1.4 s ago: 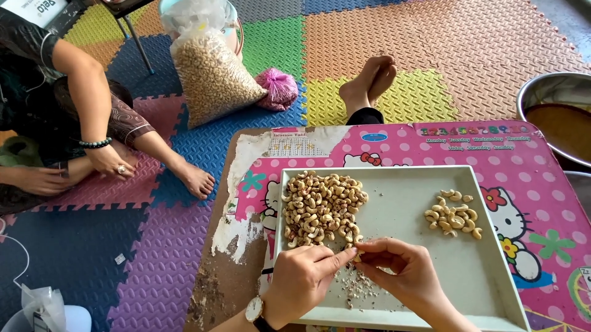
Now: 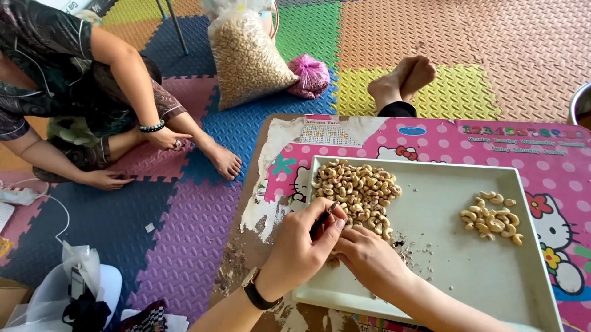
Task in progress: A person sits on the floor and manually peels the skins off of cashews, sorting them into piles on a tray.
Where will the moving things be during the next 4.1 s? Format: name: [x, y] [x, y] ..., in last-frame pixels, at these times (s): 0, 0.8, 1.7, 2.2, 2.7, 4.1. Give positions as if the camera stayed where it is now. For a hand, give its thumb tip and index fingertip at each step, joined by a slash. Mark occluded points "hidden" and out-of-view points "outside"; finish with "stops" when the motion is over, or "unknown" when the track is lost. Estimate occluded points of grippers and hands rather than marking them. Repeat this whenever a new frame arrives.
small black peeling knife: [321, 220] [343, 255] [299, 251] [318, 237] [306, 248] [346, 246]
cashew with brown skin patches: hidden hidden [331, 262] [339, 243] [339, 245] [375, 243]
left hand: [338, 228]/[342, 221] [349, 262]/[358, 254] [324, 267]/[323, 256] [332, 250]/[335, 243] [333, 249]/[345, 246] [373, 252]/[374, 239]
right hand: [337, 255]/[330, 244] [367, 271]/[366, 255] [509, 264]/[524, 246] unknown

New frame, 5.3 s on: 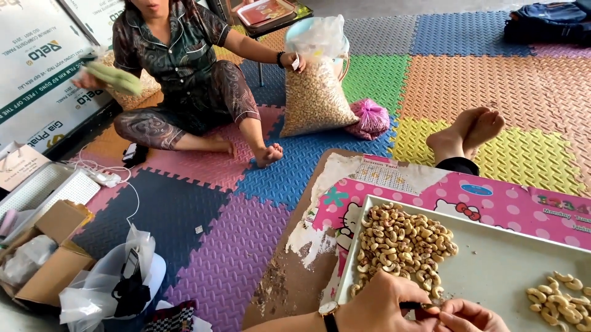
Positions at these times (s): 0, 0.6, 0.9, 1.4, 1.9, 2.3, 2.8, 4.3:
small black peeling knife: [409, 305] [413, 305] [415, 307] [421, 315] [410, 294] [410, 298] [407, 291] [413, 299]
cashew with brown skin patches: [432, 309] [434, 308] [436, 313] [433, 318] [434, 302] [433, 301] [427, 296] [429, 306]
left hand: [427, 322]/[430, 310] [423, 321]/[431, 309] [423, 322]/[432, 309] [423, 324]/[430, 312] [423, 302]/[426, 295] [437, 312]/[432, 301] [428, 317]/[428, 305] [423, 320]/[422, 310]
right hand: [447, 316]/[444, 316] [444, 318]/[442, 315] [444, 320]/[442, 317] [440, 322]/[436, 316] [447, 316]/[444, 300] [441, 322]/[437, 298] [435, 323]/[431, 300] [432, 322]/[430, 305]

